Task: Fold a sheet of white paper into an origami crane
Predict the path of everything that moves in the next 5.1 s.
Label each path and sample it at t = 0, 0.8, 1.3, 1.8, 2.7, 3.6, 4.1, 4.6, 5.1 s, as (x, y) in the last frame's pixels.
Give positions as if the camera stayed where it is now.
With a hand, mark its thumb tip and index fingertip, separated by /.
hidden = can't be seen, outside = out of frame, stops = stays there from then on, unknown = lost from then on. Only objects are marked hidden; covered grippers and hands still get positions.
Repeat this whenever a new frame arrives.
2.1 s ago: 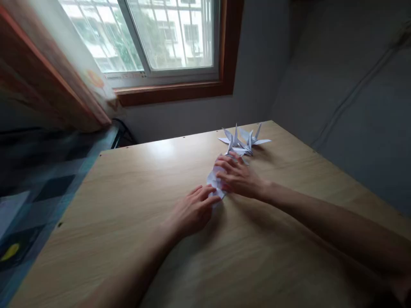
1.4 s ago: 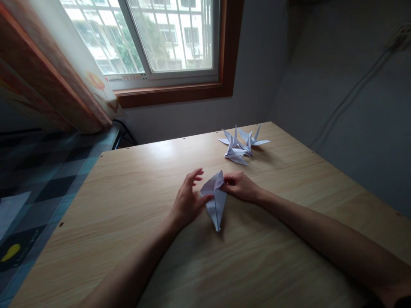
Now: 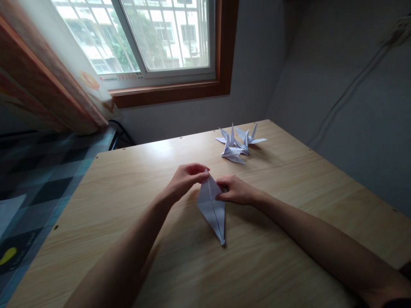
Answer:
white folded origami paper: (213, 205) (216, 203) (216, 201) (212, 198) (214, 203) (214, 206) (211, 184) (215, 199) (214, 196)
left hand: (211, 173)/(209, 173) (206, 203)/(212, 202) (214, 224)/(213, 206) (213, 225)/(212, 206) (206, 213)/(209, 208) (201, 200)/(198, 190) (198, 179)/(203, 179) (208, 199)/(209, 203) (205, 196)/(202, 189)
right hand: (218, 198)/(221, 196) (220, 194)/(217, 199) (227, 242)/(215, 231) (231, 226)/(228, 220) (225, 205)/(221, 205) (214, 197)/(214, 193) (220, 180)/(220, 190) (221, 190)/(219, 179) (223, 189)/(218, 175)

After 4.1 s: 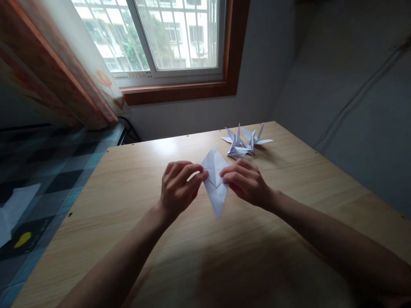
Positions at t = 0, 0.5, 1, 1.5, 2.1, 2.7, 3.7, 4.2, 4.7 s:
white folded origami paper: (215, 181) (217, 197) stops
left hand: (203, 176)/(207, 177) (211, 197)/(211, 201) (208, 193)/(206, 186) (213, 204)/(211, 200) (219, 208)/(215, 204) (212, 198)/(210, 197) (213, 225)/(217, 199) (214, 219)/(217, 198) (213, 219)/(217, 198)
right hand: (224, 178)/(224, 188) (224, 189)/(222, 178) (226, 188)/(222, 173) (229, 195)/(224, 194) (225, 205)/(223, 203) (219, 197)/(224, 198) (233, 199)/(227, 201) (222, 188)/(215, 187) (221, 193)/(217, 194)

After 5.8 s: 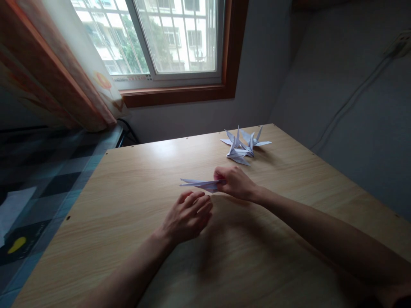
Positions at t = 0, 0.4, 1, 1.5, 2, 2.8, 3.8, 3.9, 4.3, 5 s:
white folded origami paper: (209, 186) (215, 200) (215, 200) (215, 200) (217, 198) (217, 200) (218, 200) (218, 197) (214, 191) (214, 189)
left hand: (210, 213)/(214, 207) (209, 210)/(212, 204) (211, 213)/(207, 218) (213, 216)/(214, 212) (213, 217)/(220, 207) (213, 218)/(219, 205) (211, 211)/(216, 198) (210, 209)/(215, 195) (210, 189)/(205, 177) (215, 186)/(205, 185)
right hand: (221, 184)/(218, 184) (219, 203)/(224, 208) (222, 206)/(225, 211) (223, 201)/(223, 203) (225, 200)/(226, 201) (220, 192)/(220, 197) (221, 193)/(219, 195) (221, 190)/(220, 191) (214, 189)/(216, 185) (223, 186)/(222, 183)

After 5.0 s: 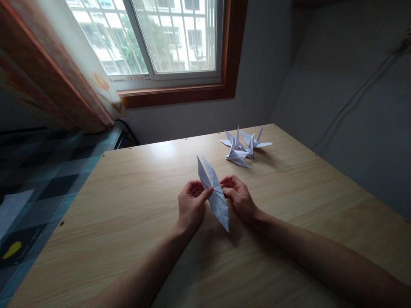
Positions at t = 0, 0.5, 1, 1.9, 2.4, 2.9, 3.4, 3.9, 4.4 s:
left hand: (214, 189)/(205, 187) (216, 190)/(214, 191) (207, 186)/(211, 199) (217, 195)/(213, 190) (217, 198)/(214, 190) (219, 193)/(215, 189) (220, 192)/(216, 187) (218, 189)/(207, 181) (214, 189)/(206, 183)
right hand: (223, 189)/(222, 185) (218, 194)/(219, 189) (218, 201)/(210, 198) (223, 200)/(215, 197) (223, 200)/(215, 197) (224, 196)/(217, 193) (221, 190)/(220, 184) (218, 192)/(222, 181) (221, 187)/(220, 186)

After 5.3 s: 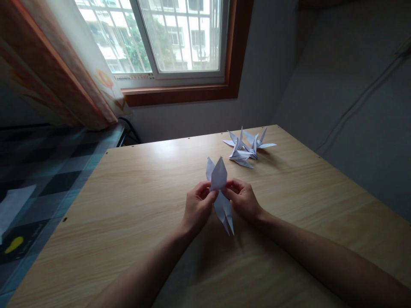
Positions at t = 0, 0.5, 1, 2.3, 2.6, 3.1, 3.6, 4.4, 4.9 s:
white folded origami paper: (220, 192) (219, 193) (219, 191) (218, 205) (217, 199) (214, 186) (212, 188) (218, 180) (217, 180)
left hand: (219, 191)/(220, 186) (212, 193)/(218, 190) (220, 195)/(220, 185) (209, 202)/(215, 202) (212, 205)/(213, 204) (212, 199)/(210, 199) (217, 202)/(211, 200) (214, 193)/(208, 190) (213, 189)/(206, 192)
right hand: (221, 189)/(220, 189) (227, 190)/(221, 191) (225, 190)/(222, 187) (224, 201)/(221, 204) (224, 203)/(223, 205) (218, 195)/(221, 192) (221, 191)/(220, 187) (216, 187)/(216, 188) (215, 192)/(219, 195)

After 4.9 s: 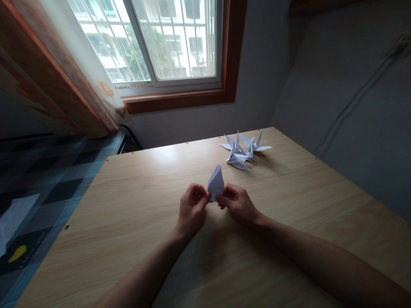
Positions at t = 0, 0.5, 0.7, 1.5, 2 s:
white folded origami paper: (216, 184) (215, 185) (215, 185) (221, 188) (216, 199)
left hand: (212, 193)/(205, 196) (219, 200)/(216, 195) (218, 197)/(215, 195) (214, 196)/(206, 201) (214, 200)/(217, 204)
right hand: (215, 196)/(219, 199) (212, 203)/(216, 197) (214, 203)/(218, 196) (226, 193)/(220, 195) (226, 205)/(213, 193)

